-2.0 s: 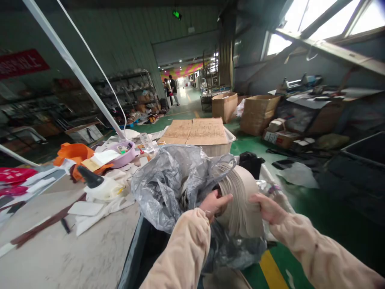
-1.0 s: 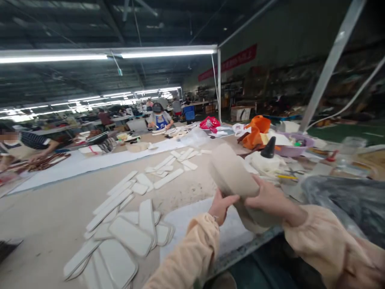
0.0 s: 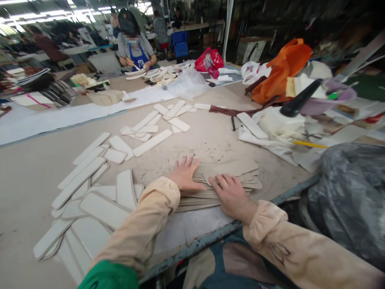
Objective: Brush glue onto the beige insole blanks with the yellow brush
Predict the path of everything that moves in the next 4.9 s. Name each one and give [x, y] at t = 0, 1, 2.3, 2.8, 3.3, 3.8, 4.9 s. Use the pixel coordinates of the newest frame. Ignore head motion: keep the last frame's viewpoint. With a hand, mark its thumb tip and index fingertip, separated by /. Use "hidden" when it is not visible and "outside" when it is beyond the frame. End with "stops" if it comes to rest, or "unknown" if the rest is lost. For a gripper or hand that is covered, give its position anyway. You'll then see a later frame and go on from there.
stack of beige insole blanks: [214, 186] [217, 201] [205, 202] [200, 200] [195, 202] [201, 200] [206, 198]
left hand: [206, 189]/[200, 160] [212, 197]/[213, 181] [180, 186]/[184, 184] [171, 184]/[175, 182] [179, 198]/[175, 186] [180, 199]/[179, 188] [175, 203]/[170, 189]
right hand: [222, 197]/[210, 179] [233, 204]/[220, 179] [229, 199]/[215, 183] [224, 198]/[210, 180] [215, 206]/[203, 179] [225, 217]/[216, 194] [256, 165]/[251, 165]

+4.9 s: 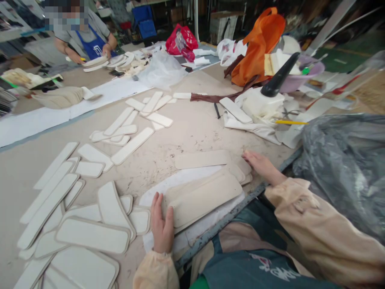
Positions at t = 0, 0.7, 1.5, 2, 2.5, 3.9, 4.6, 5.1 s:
left hand: [169, 209]/[162, 195] [170, 200]/[167, 190] [185, 219]/[164, 184] [186, 221]/[162, 187] [186, 221]/[163, 189] [182, 218]/[168, 194] [183, 223]/[165, 195] [185, 218]/[176, 200]
right hand: [244, 152]/[240, 151] [231, 177]/[228, 165] [213, 203]/[200, 179] [216, 187]/[205, 168] [216, 204]/[202, 180] unknown

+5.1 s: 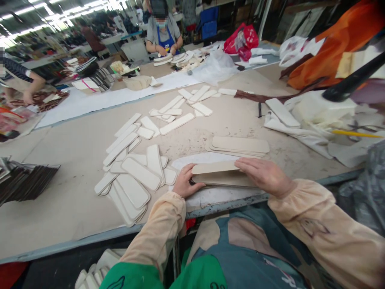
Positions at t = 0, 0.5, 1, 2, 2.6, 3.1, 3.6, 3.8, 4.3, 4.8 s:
stack of beige insole blanks: [223, 174] [222, 174] [226, 174] [226, 174] [228, 174] [229, 174] [227, 177] [230, 175] stops
small bunch of beige insole blanks: hidden [221, 172] [239, 146] [301, 143] [253, 140] [240, 143] [246, 140] [246, 140] hidden hidden
left hand: [203, 184]/[200, 168] [205, 184]/[202, 170] [205, 185]/[198, 163] [203, 180]/[201, 166] [201, 181]/[202, 172] [200, 180]/[203, 171] [195, 173]/[197, 169] [190, 159]/[190, 162] [207, 147]/[205, 146] [212, 172]/[210, 151]
right hand: [244, 172]/[234, 166] [245, 178]/[235, 171] [254, 156]/[251, 152] [315, 152]/[306, 145] [261, 137]/[249, 133] [242, 141]/[237, 130] [247, 167]/[240, 165] [251, 151]/[249, 156] [271, 139]/[264, 143] [260, 177]/[253, 151]

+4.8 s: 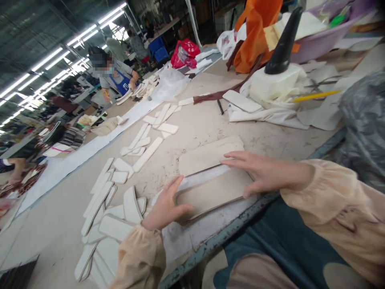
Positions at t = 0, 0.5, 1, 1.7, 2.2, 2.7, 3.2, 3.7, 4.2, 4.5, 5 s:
stack of beige insole blanks: [214, 195] [211, 194] [210, 196] [210, 196] [208, 197] [207, 197] [207, 197] [207, 197] [203, 200] [206, 199] [208, 198]
left hand: [191, 202]/[183, 176] [188, 212]/[186, 195] [171, 179]/[172, 183] [188, 211]/[183, 183] [186, 217]/[185, 195] [172, 189]/[174, 188] [173, 171]/[174, 174] [181, 180]/[174, 169] [185, 211]/[182, 195] [177, 202]/[179, 192] [177, 177]/[179, 174]
right hand: [243, 187]/[223, 160] [238, 182]/[227, 176] [222, 157]/[232, 161] [240, 189]/[222, 162] [236, 192]/[222, 179] [223, 164]/[226, 168] [224, 150]/[219, 146] [227, 170]/[221, 152] [234, 192]/[220, 180] [222, 169]/[224, 173] [221, 153]/[225, 155]

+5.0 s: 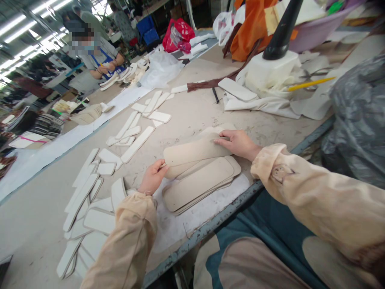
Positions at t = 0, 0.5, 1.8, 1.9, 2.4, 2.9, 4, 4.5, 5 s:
left hand: [169, 167]/[171, 164] [188, 208]/[183, 176] [184, 187]/[180, 168] [189, 208]/[186, 183] [178, 190]/[180, 186] [176, 169]/[174, 168] [180, 204]/[182, 192] [177, 164]/[172, 164] [177, 200]/[173, 184]
right hand: [215, 141]/[219, 143] [232, 188]/[211, 168] [226, 175]/[212, 161] [232, 188]/[213, 174] [222, 166]/[217, 165] [221, 148]/[224, 147] [228, 179]/[219, 174] [221, 146]/[224, 142] [226, 196]/[212, 182]

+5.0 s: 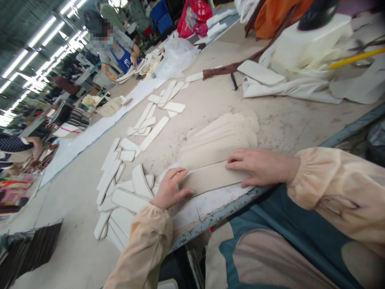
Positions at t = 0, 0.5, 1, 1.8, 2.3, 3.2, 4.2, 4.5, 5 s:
stack of beige insole blanks: [214, 177] [217, 175] [217, 175] [214, 159] [211, 138] [212, 138] [208, 138] [210, 138] [215, 140]
left hand: [191, 186]/[188, 170] [182, 169]/[184, 171] [195, 185]/[191, 166] [182, 161]/[182, 169] [202, 166]/[185, 141] [207, 157]/[185, 131] [195, 159]/[183, 138] [197, 157]/[181, 135] [194, 152]/[186, 142]
right hand: [242, 185]/[227, 171] [230, 148]/[232, 150] [237, 160]/[230, 149] [232, 150]/[229, 147] [235, 143]/[231, 115] [231, 140]/[224, 126] [239, 141]/[223, 110] [240, 140]/[232, 109] [237, 134]/[239, 117]

